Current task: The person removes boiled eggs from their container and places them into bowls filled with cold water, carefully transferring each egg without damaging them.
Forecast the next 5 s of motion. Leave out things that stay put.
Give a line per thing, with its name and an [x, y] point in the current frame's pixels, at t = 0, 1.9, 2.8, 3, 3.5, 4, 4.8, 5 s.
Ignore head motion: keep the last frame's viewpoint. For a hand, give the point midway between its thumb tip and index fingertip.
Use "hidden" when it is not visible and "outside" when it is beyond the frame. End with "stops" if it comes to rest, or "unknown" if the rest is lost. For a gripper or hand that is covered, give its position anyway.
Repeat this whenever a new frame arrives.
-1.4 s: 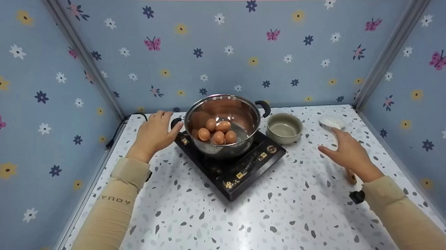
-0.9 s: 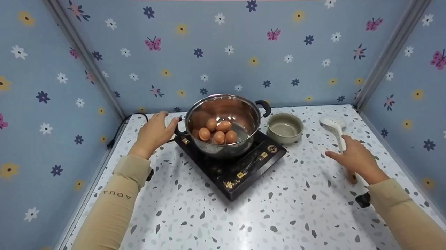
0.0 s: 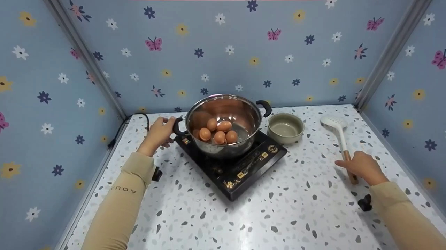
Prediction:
white slotted spoon with wooden handle: [342, 139] [345, 137] [351, 129] [350, 127] [345, 118] [338, 111] [332, 106] [330, 105]
left hand: [167, 115] [176, 119] stops
right hand: [338, 162] [346, 159] [355, 144] [356, 145] [350, 138] [345, 134] [339, 128] [336, 126]

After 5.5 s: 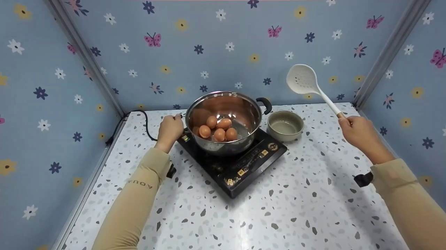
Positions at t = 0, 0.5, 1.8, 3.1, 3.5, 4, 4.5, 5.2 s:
white slotted spoon with wooden handle: [326, 99] [317, 95] [301, 90] [268, 105] [263, 110] [259, 111] [261, 108] [263, 111]
right hand: [334, 120] [327, 116] [315, 112] [294, 120] [288, 121] [283, 118] [286, 113] [288, 112]

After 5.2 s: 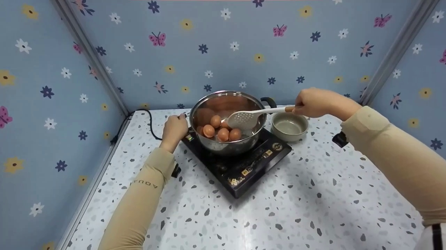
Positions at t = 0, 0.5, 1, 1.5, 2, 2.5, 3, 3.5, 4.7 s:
white slotted spoon with wooden handle: [268, 111] [264, 115] [263, 116] [261, 120] [257, 125] [248, 129] [246, 127] [249, 122] [268, 109]
brown egg: [236, 135] [239, 138] hidden hidden hidden [213, 138] [209, 129] [212, 119] [229, 102]
right hand: [294, 111] [287, 113] [284, 112] [281, 112] [279, 114] [272, 122] [270, 123] [275, 122] [297, 112]

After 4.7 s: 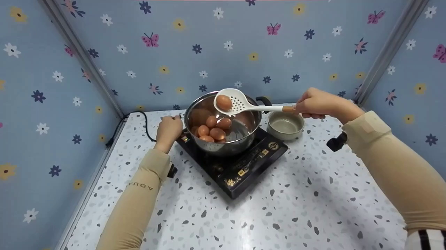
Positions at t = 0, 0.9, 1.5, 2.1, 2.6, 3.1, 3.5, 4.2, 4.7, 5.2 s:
white slotted spoon with wooden handle: [263, 108] [278, 102] [293, 99] [306, 98] [313, 101] [315, 109] [315, 116] [315, 128] stops
brown egg: [224, 103] [240, 95] [255, 88] [269, 85] [276, 88] [279, 96] [281, 104] [281, 117] [279, 123] [278, 127]
right hand: [292, 111] [304, 106] [318, 104] [328, 104] [334, 108] [335, 116] [336, 123] [334, 134] [334, 134] [328, 132]

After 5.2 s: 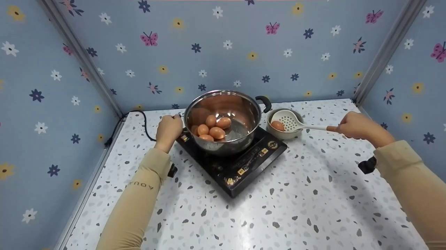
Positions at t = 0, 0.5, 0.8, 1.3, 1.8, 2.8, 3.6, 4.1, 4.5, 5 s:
white slotted spoon with wooden handle: [311, 127] [312, 125] [315, 119] [320, 113] [323, 106] [311, 98] [294, 98] [285, 100] [277, 102] [268, 107]
right hand: [328, 131] [330, 129] [334, 126] [339, 122] [342, 119] [331, 112] [316, 111] [307, 112] [299, 113] [290, 115]

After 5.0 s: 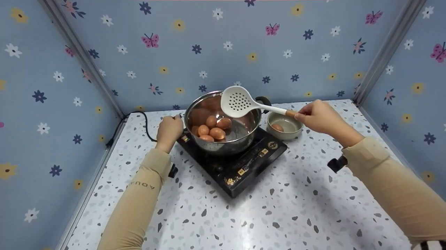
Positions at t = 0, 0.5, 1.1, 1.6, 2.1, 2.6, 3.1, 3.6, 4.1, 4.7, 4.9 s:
white slotted spoon with wooden handle: [268, 108] [262, 111] [257, 113] [255, 114] [253, 118] [251, 123] [248, 128] [247, 128] [249, 124] [255, 119] [257, 117]
brown egg: [217, 133] [217, 133] [217, 133] [217, 133] [218, 139] [216, 140] [213, 141] [210, 137] [212, 128] [216, 118] [218, 114]
right hand: [290, 115] [283, 117] [278, 116] [275, 116] [272, 118] [276, 115] [272, 117] [275, 119] [278, 119] [284, 119] [285, 118]

